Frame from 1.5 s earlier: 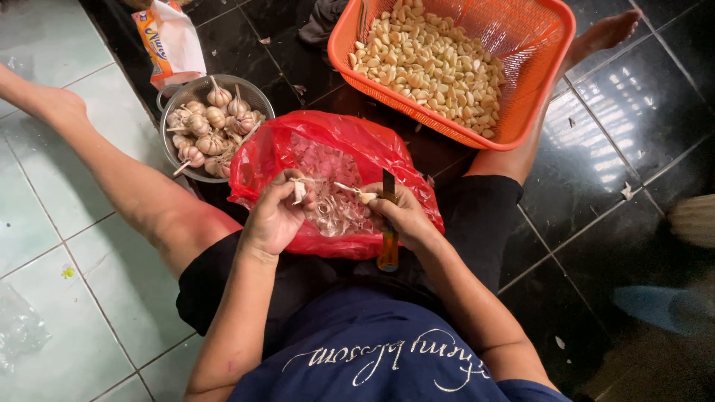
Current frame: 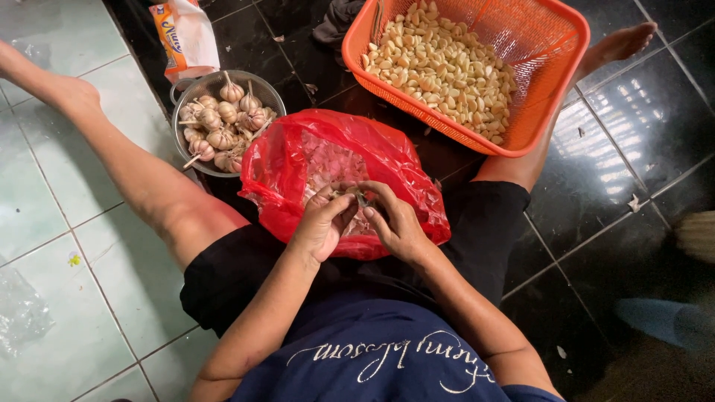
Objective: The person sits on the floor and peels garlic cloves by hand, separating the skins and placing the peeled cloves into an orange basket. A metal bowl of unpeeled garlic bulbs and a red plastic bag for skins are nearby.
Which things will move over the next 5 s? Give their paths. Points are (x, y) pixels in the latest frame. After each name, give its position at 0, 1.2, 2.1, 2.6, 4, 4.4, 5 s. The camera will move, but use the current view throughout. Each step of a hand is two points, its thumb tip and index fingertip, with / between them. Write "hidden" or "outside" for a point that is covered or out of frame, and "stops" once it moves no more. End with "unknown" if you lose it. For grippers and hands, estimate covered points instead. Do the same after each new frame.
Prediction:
yellow-handled knife: (364, 203) hidden (405, 247) (412, 256) hidden hidden hidden
right hand: (366, 209)/(361, 185) (371, 211)/(363, 189) (376, 210)/(362, 184) (384, 200)/(372, 184) (375, 205)/(366, 189) (365, 217)/(353, 198) (376, 203)/(364, 188)

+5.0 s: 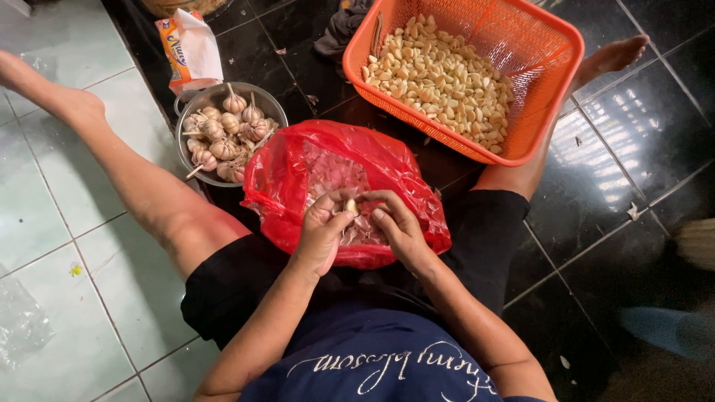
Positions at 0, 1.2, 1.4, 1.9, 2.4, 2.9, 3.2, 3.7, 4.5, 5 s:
yellow-handled knife: hidden (399, 257) (398, 258) (399, 261) (407, 267) (389, 219) (382, 210) (374, 208) (360, 205) hidden
garlic clove: (351, 207) (352, 202) (353, 204) (346, 200) (406, 75) hidden hidden hidden hidden hidden
garlic clove: hidden hidden hidden hidden hidden (337, 180) (354, 196) (350, 200) (352, 203) (342, 201)
left hand: (355, 214)/(353, 191) (353, 203)/(352, 192) (356, 206)/(351, 196) (352, 200)/(349, 191) (407, 76)/(398, 75) (340, 184)/(337, 167) (353, 200)/(351, 190) (350, 202)/(345, 197) (352, 209)/(347, 199) (338, 204)/(341, 193)
right hand: (375, 210)/(363, 194) (372, 214)/(363, 191) (375, 213)/(366, 198) (375, 209)/(368, 198) (389, 212)/(382, 203) (368, 214)/(368, 212) (361, 210)/(362, 194) (367, 218)/(359, 194) (360, 210)/(356, 199) (367, 214)/(363, 199)

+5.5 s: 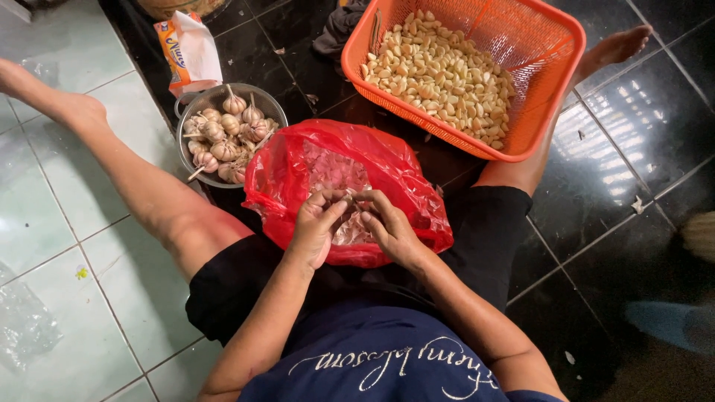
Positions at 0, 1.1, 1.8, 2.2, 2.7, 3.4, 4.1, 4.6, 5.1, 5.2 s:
yellow-handled knife: hidden hidden (389, 230) hidden hidden hidden (377, 213) (401, 237) hidden hidden
right hand: (361, 213)/(351, 195) (362, 220)/(352, 200) (359, 221)/(351, 199) (365, 207)/(357, 193) (360, 220)/(351, 201) (363, 219)/(353, 202) (366, 211)/(359, 193) (369, 217)/(374, 207) (367, 219)/(357, 203) (369, 219)/(358, 205)

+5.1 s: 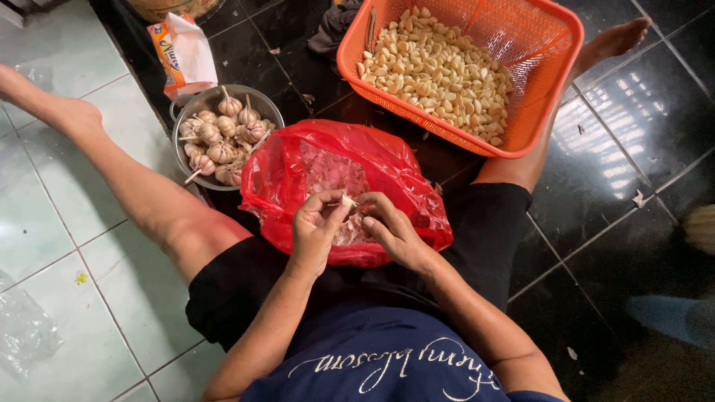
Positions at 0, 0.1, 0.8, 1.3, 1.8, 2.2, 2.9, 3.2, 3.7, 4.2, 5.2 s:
garlic clove: (349, 201) (348, 203) (350, 203) (353, 209) (353, 207) (351, 208) (349, 204) (360, 208) (352, 209) (358, 216) (348, 204)
left hand: (348, 206)/(342, 195) (347, 207)/(342, 195) (349, 205)/(347, 189) (354, 209)/(353, 196) (352, 210)/(349, 196) (350, 209)/(352, 198) (352, 208)/(348, 195) (361, 217)/(355, 204) (354, 213)/(348, 197) (359, 220)/(348, 205) (344, 203)/(339, 200)
right hand: (365, 219)/(355, 202) (367, 219)/(356, 204) (368, 219)/(357, 199) (372, 209)/(362, 196) (367, 216)/(357, 196) (366, 212)/(356, 201) (364, 216)/(351, 197) (370, 199)/(358, 182) (366, 218)/(357, 206) (367, 222)/(360, 213) (360, 223)/(354, 197)

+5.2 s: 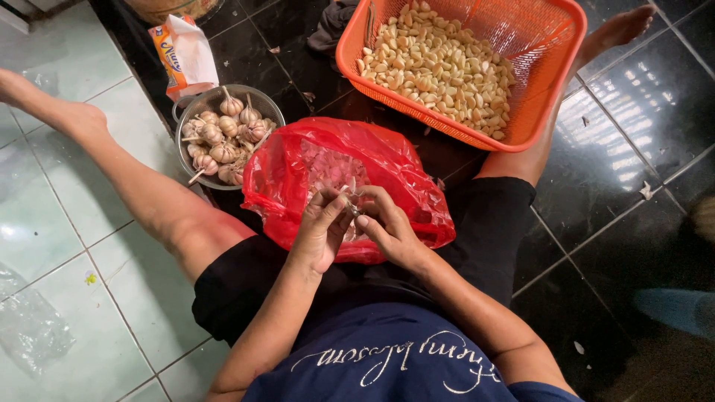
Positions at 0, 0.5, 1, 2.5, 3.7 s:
right hand: (359, 217)/(353, 192) (378, 195)/(370, 183) (359, 220)/(356, 196) (385, 195)/(379, 180) (377, 210)/(371, 185)

